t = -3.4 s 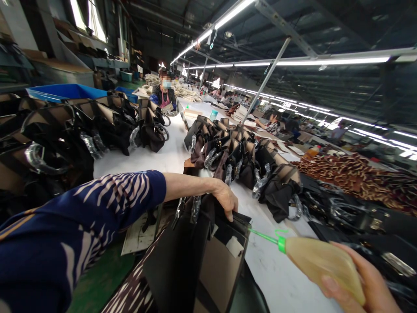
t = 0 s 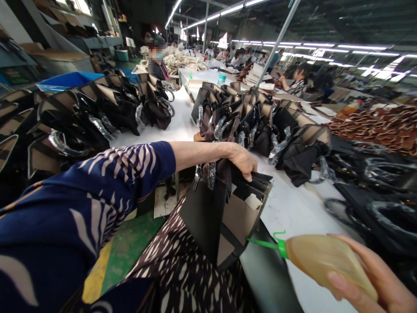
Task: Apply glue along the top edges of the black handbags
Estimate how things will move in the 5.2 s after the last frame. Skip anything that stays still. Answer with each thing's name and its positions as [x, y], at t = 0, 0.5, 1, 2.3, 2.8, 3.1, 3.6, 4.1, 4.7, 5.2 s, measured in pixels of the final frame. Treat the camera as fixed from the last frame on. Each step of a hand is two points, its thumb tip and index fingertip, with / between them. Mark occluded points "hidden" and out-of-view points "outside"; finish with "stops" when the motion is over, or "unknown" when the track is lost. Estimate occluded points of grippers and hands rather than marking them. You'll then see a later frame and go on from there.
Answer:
glue squeeze bottle with green nozzle: hidden hidden [346, 251] [378, 243] [367, 237] [350, 231] [333, 226] [330, 229] [327, 228] [330, 231]
black handbag with plastic-wrapped handles: [223, 213] [225, 209] [242, 189] [271, 178] [277, 185] [274, 184] [269, 184] stops
left hand: [247, 181]/[249, 182] [251, 178]/[251, 180] [269, 154]/[265, 154] [298, 147]/[293, 149] [292, 178]/[297, 178] unknown

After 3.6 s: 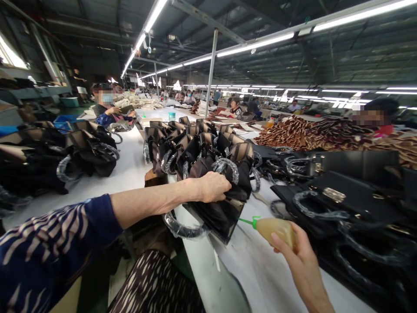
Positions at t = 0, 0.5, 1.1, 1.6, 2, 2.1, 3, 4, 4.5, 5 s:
glue squeeze bottle with green nozzle: [274, 232] [273, 237] [271, 236] [274, 238] [272, 241] [271, 243] [273, 257] [271, 265] [271, 275] [271, 289]
black handbag with plastic-wrapped handles: [214, 210] [212, 209] [213, 209] [213, 209] [212, 210] [212, 211] [200, 238] [198, 240] stops
left hand: [222, 196]/[223, 192] [221, 198]/[221, 194] [222, 198]/[221, 194] [222, 198]/[221, 194] [221, 199]/[221, 195] [221, 200]/[220, 196] [208, 225]/[205, 220] [202, 228]/[199, 223] stops
right hand: [275, 232]/[285, 222] [276, 236]/[283, 229] [273, 236]/[280, 228] [278, 236]/[282, 231] [276, 239]/[279, 233] [276, 240]/[278, 234] [277, 252]/[278, 245] [275, 260]/[275, 253] [275, 269]/[273, 261] [274, 282]/[272, 271]

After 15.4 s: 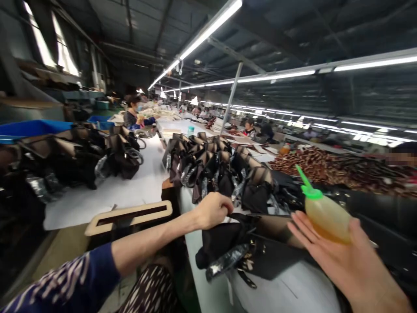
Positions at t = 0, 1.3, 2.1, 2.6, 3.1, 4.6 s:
glue squeeze bottle with green nozzle: hidden [325, 226] [367, 257] [372, 260] [377, 263] [378, 266]
black handbag with plastic-wrapped handles: [254, 248] [269, 251] [296, 296] [285, 286] [289, 295] [304, 306]
left hand: [223, 209]/[234, 215] [251, 231]/[251, 230] [260, 225]/[274, 225] [252, 231]/[251, 234] [245, 223]/[248, 224] [308, 263]/[282, 232]

